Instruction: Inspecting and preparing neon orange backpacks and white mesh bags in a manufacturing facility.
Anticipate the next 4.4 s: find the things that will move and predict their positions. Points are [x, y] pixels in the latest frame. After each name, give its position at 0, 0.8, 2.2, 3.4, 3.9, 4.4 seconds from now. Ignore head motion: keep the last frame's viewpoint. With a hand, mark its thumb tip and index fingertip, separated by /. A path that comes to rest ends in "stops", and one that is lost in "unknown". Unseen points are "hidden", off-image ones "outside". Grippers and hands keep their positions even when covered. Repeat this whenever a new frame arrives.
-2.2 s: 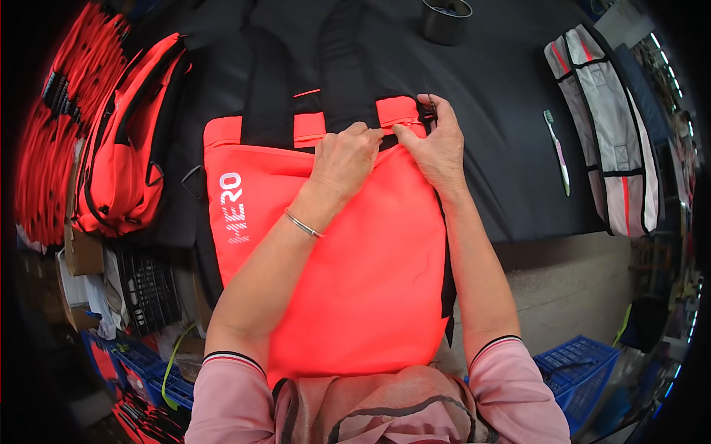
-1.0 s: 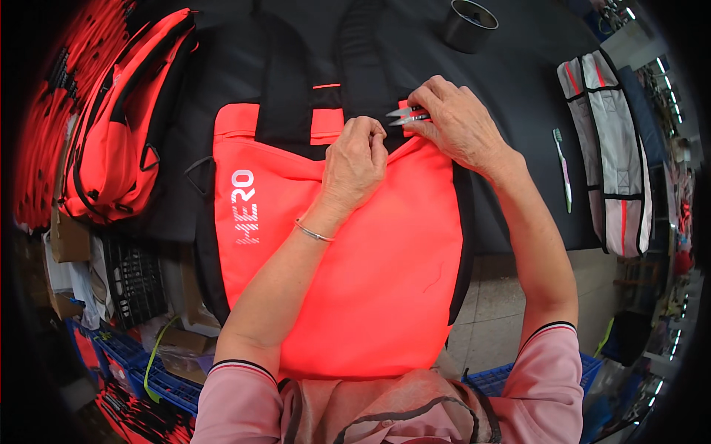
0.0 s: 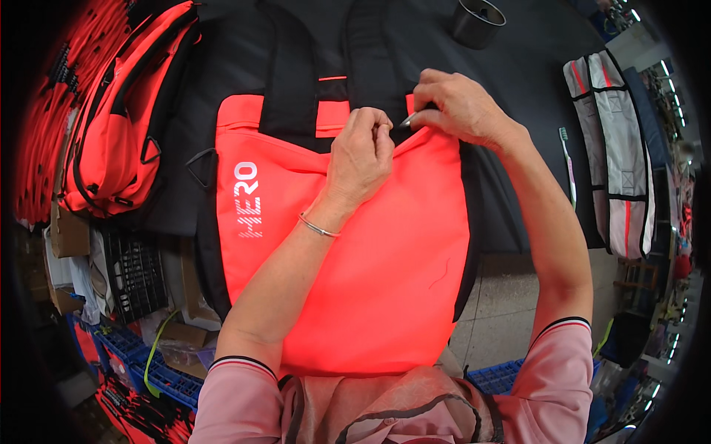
black-handled thread snips: [410, 119] [430, 94] [380, 121] [375, 121] [380, 118] [339, 121]
left hand: [380, 128]/[380, 126] [368, 160]/[365, 140] [304, 131]/[301, 128] [280, 138]/[278, 126] [309, 137]/[310, 130] [301, 131]/[299, 129]
right hand: [416, 118]/[426, 109] [416, 81]/[421, 86] [386, 111]/[393, 109] [382, 110]/[390, 110] [386, 112]/[391, 110] [333, 131]/[351, 116]

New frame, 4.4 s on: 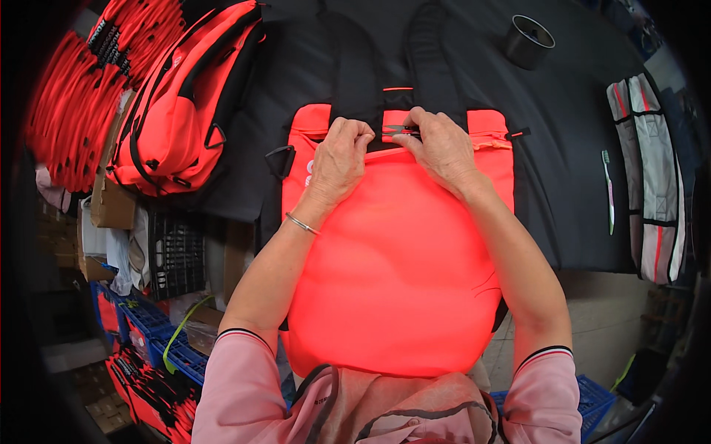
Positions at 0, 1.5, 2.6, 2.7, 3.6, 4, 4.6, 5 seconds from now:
neon orange HERO backpack: [397, 235] [390, 229] [390, 232] [391, 232] [390, 231] [397, 229] [398, 255] [411, 269]
black-handled thread snips: [403, 130] [415, 123] [426, 118] [428, 116] [468, 80] [473, 46] [483, 208] [565, 260]
left hand: [367, 135]/[365, 134] [297, 177]/[297, 167] [321, 171]/[330, 146] [321, 171]/[330, 148] [438, 203]/[433, 160] [426, 179]/[418, 160] [367, 24]/[372, 23] [496, 289]/[500, 260]
right hand: [397, 138]/[414, 126] [412, 128]/[414, 118] [414, 115]/[416, 113] [414, 112]/[417, 112] [448, 72]/[444, 86] [449, 52]/[466, 66] [457, 204]/[464, 204] [543, 253]/[539, 251]

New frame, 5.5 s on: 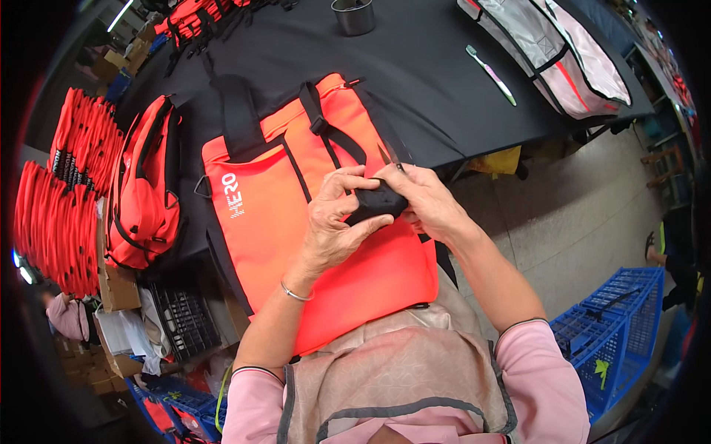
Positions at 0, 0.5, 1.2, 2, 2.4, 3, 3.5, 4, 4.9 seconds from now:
neon orange HERO backpack: [317, 213] [315, 211] [314, 206] [326, 217] [325, 224] [314, 216] [317, 219] [334, 209] [315, 217]
black-handled thread snips: [392, 162] [419, 211] [416, 211] [464, 224] [417, 273] [403, 229] [365, 210] [320, 225] [398, 242]
left hand: [387, 221]/[373, 207] [379, 213]/[377, 197] [384, 217]/[384, 199] [346, 308]/[369, 299] [361, 307]/[353, 294] [388, 277]/[376, 266] [343, 278]/[348, 265] [309, 273]/[301, 263] [375, 265]/[374, 254]
right hand: [388, 171]/[380, 187] [410, 216]/[417, 207] [410, 214]/[416, 211] [445, 229]/[445, 226] [397, 283]/[407, 287] [376, 234]/[384, 243] [347, 224]/[358, 213] [307, 237]/[309, 205] [396, 249]/[404, 232]

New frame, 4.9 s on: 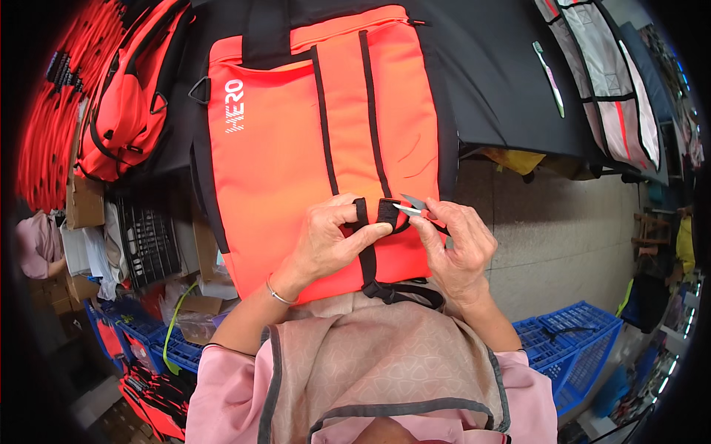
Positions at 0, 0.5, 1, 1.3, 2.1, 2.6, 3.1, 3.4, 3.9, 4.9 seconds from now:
black-handled thread snips: [420, 211] [421, 206] [420, 205] [424, 206] [424, 209] [422, 209] [421, 203] [424, 192] [420, 206] [440, 199]
right hand: [414, 218]/[430, 203] [416, 213]/[432, 198] [416, 213]/[432, 198] [414, 212]/[426, 199] [417, 215]/[431, 201] [415, 215]/[432, 207] [411, 206]/[420, 202] [421, 199]/[423, 195] [415, 212]/[430, 206] [419, 194]/[419, 195]

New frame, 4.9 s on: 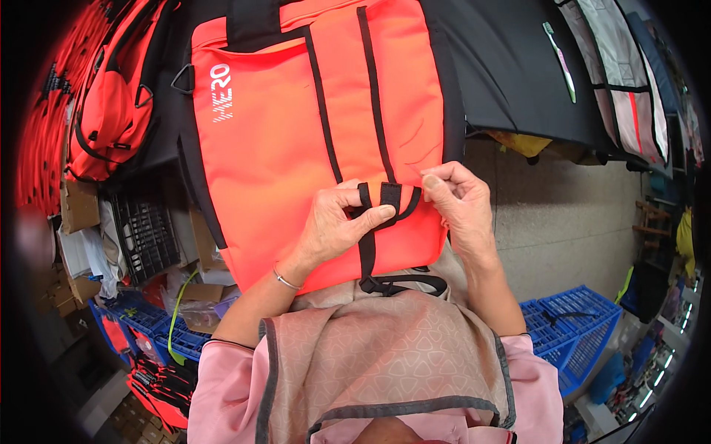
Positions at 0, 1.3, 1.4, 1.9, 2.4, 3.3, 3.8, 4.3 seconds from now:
black-handled thread snips: [447, 186] [431, 190] [437, 182] [412, 228] [393, 235] [423, 187] [389, 250] [459, 225]
left hand: [389, 214]/[391, 202] [389, 213]/[391, 204] [389, 214]/[390, 204] [364, 182]/[355, 211] [370, 187]/[363, 211] [381, 201]/[391, 202] stops
right hand: [424, 181]/[423, 181] [419, 192]/[433, 185] [424, 188]/[436, 181] [403, 236]/[407, 194] [397, 223]/[394, 206] [394, 198]/[392, 187] [403, 232]/[390, 229] [427, 230]/[429, 228]

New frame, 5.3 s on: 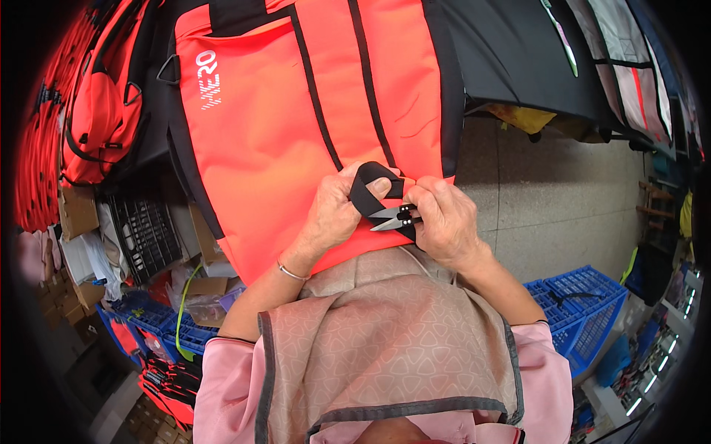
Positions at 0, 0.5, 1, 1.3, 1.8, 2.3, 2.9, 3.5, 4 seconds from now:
black-handled thread snips: [400, 216] [392, 215] [466, 187] [417, 213] [390, 240] [409, 216] [401, 193] [450, 192] [431, 204]
left hand: [386, 182]/[391, 182] [382, 164]/[391, 170] [385, 172]/[391, 176] [390, 179]/[395, 181] [390, 179]/[394, 178] [389, 179]/[393, 181] [387, 178]/[391, 181] [391, 206]/[394, 196] [381, 183]/[387, 178]
right hand: [414, 203]/[413, 194] [400, 197]/[404, 196] [425, 200]/[436, 192] [417, 207]/[417, 191] [389, 225]/[390, 222] [418, 206]/[405, 190] [401, 199]/[403, 195] [439, 199]/[439, 177] [426, 214]/[442, 191]

